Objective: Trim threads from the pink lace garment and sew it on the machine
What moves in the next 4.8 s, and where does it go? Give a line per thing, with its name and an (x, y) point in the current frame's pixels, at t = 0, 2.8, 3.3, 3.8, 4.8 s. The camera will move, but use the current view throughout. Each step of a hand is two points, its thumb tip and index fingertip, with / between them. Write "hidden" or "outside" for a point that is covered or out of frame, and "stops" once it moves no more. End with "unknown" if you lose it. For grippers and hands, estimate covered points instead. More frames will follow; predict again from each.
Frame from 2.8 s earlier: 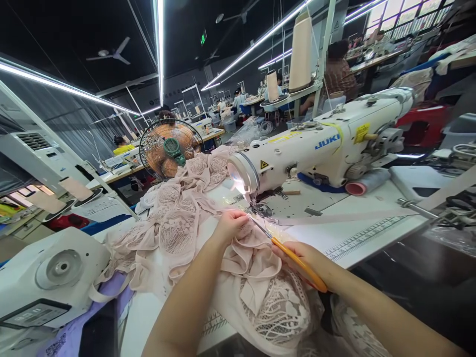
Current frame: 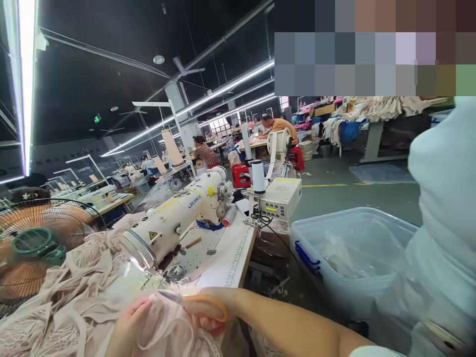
orange-handled scissors: hidden (200, 306) (227, 276) (205, 245) (201, 248)
pink lace garment: (164, 329) (160, 324) (150, 321) (151, 330) (143, 349)
left hand: (153, 300)/(154, 298) (140, 299)/(136, 296) (125, 300)/(120, 295) (126, 301)/(123, 294) (123, 301)/(124, 294)

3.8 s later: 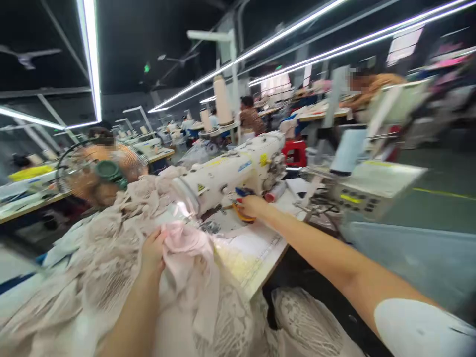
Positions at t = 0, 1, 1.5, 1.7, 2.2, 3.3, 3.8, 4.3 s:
pink lace garment: (187, 260) (181, 271) (94, 253) (100, 271) (115, 269) (113, 286) stops
left hand: (170, 233)/(168, 227) (168, 232)/(168, 227) (9, 198)/(13, 194) (36, 234)/(40, 221) (120, 235)/(123, 226) (198, 234)/(197, 231) unknown
right hand: (239, 212)/(243, 208) (207, 290)/(197, 278) (208, 282)/(203, 274) (209, 288)/(204, 279) (210, 295)/(205, 287) (228, 242)/(226, 243) (245, 233)/(250, 238) unknown

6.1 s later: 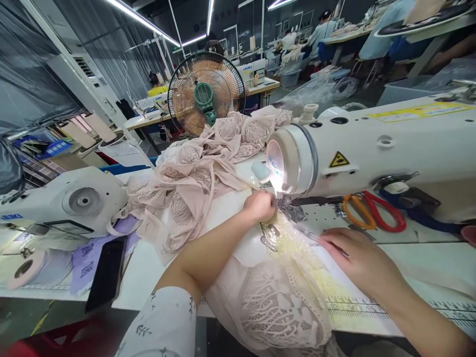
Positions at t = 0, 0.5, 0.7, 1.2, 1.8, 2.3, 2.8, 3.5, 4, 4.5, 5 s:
pink elastic strip: (305, 232) (308, 233) (303, 232) (325, 240) (311, 235) (322, 240) (323, 243) (313, 238) (320, 238) (336, 243) (311, 237)
left hand: (272, 205)/(274, 208) (274, 204)/(277, 202) (274, 199)/(277, 200) (276, 189)/(280, 184) (267, 196)/(269, 195) (275, 200)/(279, 201) (264, 199)/(267, 197) (273, 210)/(270, 196) (276, 203)/(274, 193) (273, 202)/(271, 194) (274, 203)/(276, 198)
right hand: (324, 239)/(319, 240) (320, 242)/(322, 242) (315, 240)/(319, 245) (380, 259)/(376, 260) (334, 252)/(332, 240) (352, 255)/(356, 260) (360, 262)/(365, 266) (335, 251)/(335, 253) (351, 250)/(347, 251) (417, 270)/(398, 261) (334, 257)/(326, 245)

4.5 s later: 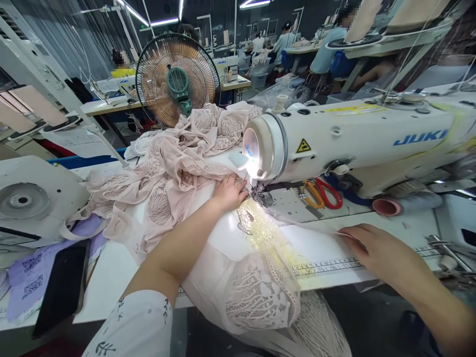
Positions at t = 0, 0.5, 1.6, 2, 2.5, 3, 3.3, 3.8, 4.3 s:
pink elastic strip: (297, 223) (278, 220) (293, 232) (276, 212) (275, 213) (274, 212) (273, 210) (261, 210) (284, 225)
left hand: (248, 192)/(245, 186) (248, 194)/(250, 189) (248, 198)/(250, 193) (247, 197)/(250, 192) (247, 197)/(250, 192) (245, 196)/(249, 189) (243, 194)/(246, 191) (246, 198)/(246, 200) (259, 205)/(250, 198)
right hand: (349, 237)/(337, 232) (297, 235)/(290, 226) (298, 195)/(303, 200) (280, 208)/(274, 205) (278, 206)/(274, 207) (276, 204)/(269, 202) (273, 205)/(266, 204) (266, 217)/(259, 216) (303, 255)/(293, 249)

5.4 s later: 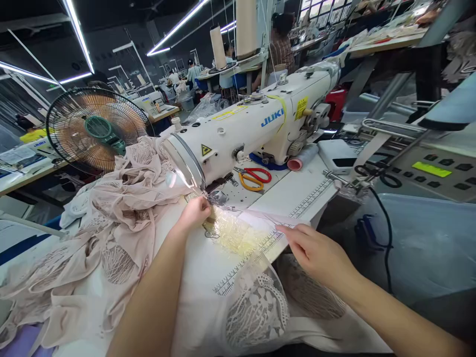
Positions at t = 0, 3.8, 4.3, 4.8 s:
pink elastic strip: (257, 215) (300, 212) (304, 222) (253, 223)
right hand: (293, 236)/(276, 225) (356, 224)/(365, 228) (330, 227)/(320, 225) unknown

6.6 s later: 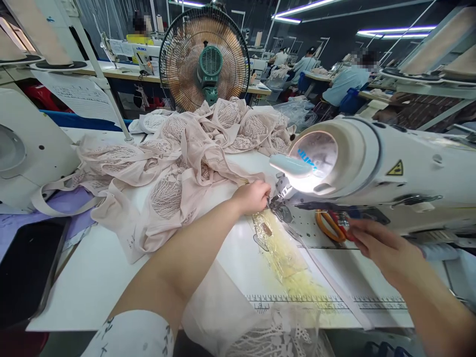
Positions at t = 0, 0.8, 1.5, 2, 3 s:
pink elastic strip: (312, 257) (285, 227) (282, 227) (283, 227) (288, 230)
wooden-handled awl: hidden (304, 244) (300, 245) (302, 245) (321, 265)

